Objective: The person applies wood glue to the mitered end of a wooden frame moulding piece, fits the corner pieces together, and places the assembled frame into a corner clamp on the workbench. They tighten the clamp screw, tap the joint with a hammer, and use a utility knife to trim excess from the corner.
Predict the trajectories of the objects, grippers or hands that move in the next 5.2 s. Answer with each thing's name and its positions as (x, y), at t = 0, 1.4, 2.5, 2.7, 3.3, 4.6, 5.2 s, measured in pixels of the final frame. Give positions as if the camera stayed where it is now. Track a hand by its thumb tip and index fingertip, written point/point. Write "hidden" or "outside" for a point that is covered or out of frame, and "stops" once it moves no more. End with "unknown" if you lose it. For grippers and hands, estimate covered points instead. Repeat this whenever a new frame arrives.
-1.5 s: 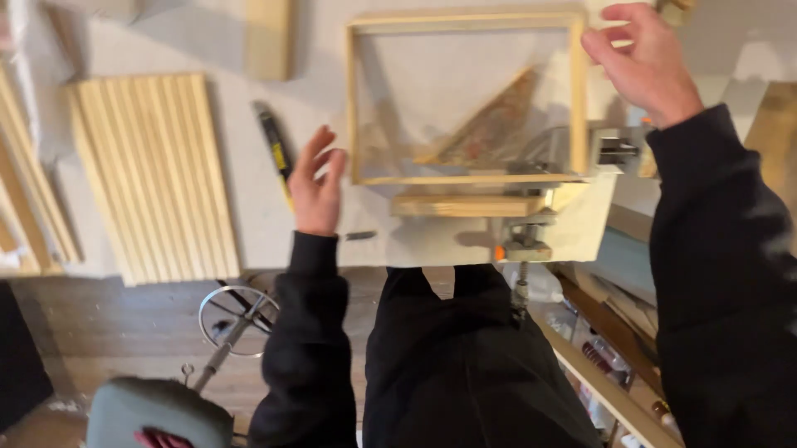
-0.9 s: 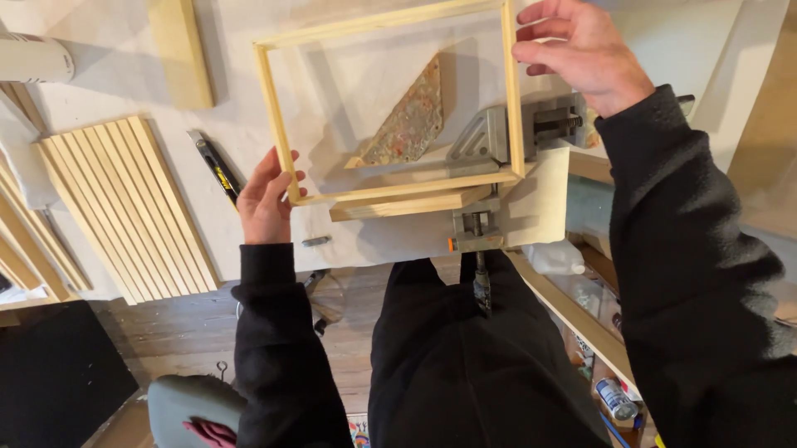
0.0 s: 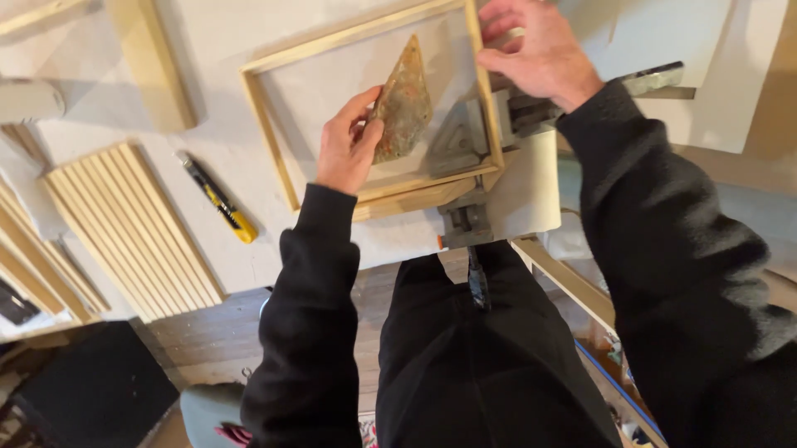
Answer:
rectangular wooden frame: (374, 106) (365, 109) (369, 115) (371, 113) (370, 112) (389, 97) (389, 98)
paint-stained triangular plate: (400, 109) (439, 144) (443, 154) (445, 152) (446, 143) (471, 118) (471, 117)
short wooden block: (405, 203) (408, 197) (407, 197) (419, 194) (424, 188) (447, 176) (447, 176)
left hand: (379, 123)/(380, 91) (365, 214)/(377, 179) (363, 214)/(381, 182) (381, 208)/(395, 191) (429, 204)/(456, 180) (447, 190)/(462, 175) (447, 193)/(463, 176)
right hand: (480, 55)/(482, 22) (465, 176)/(401, 146) (464, 167)/(429, 141) (466, 164)/(432, 140) (465, 159)/(432, 135) (499, 278)/(472, 272) (485, 280)/(477, 270)

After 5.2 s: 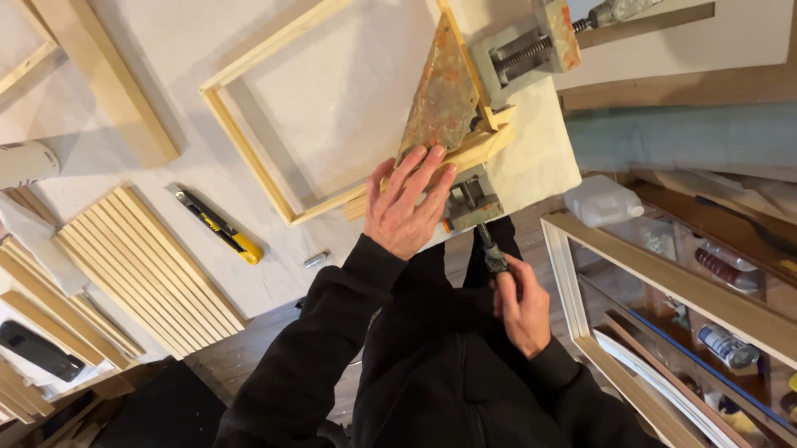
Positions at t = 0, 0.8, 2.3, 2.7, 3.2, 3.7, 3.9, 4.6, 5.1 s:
rectangular wooden frame: (351, 102) (338, 128) (324, 130) stops
paint-stained triangular plate: (441, 100) (433, 118) (410, 115) stops
short wooden block: (436, 168) (406, 200) (401, 167) stops
black clamp screw handle: (499, 268) (496, 288) (496, 288) (496, 288) (496, 288) (496, 288) (496, 288) (496, 288) (475, 278)
black clamp screw handle: (625, 7) hidden (615, 23) (618, 26) (613, 24) (602, 26) (595, 27) (588, 49) (607, 17)
left hand: (439, 186)/(449, 164) (476, 197)/(474, 145) (474, 185)/(469, 138) (475, 188)/(471, 143) (476, 188)/(471, 142) (474, 192)/(470, 147) (472, 191)/(467, 147) (476, 195)/(468, 151) (451, 187)/(454, 142)
right hand: (506, 268)/(496, 259) outside (650, 4)/(651, 18) outside/(620, 17) (614, 6)/(622, 20) (602, 15)/(591, 14) (593, 19)/(605, 46) (579, 79)/(598, 42) (480, 258)/(456, 281)

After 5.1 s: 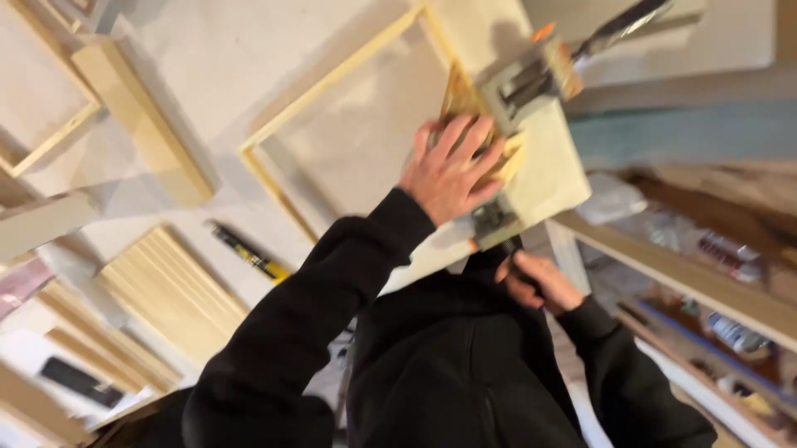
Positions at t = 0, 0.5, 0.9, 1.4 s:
left hand: (497, 188)/(497, 148) (490, 190)/(489, 151) (487, 187)/(488, 149) (402, 227)/(406, 198)
right hand: (526, 254)/(504, 279) (511, 278)/(526, 267) (485, 273)/(541, 232) (456, 234)/(503, 173)

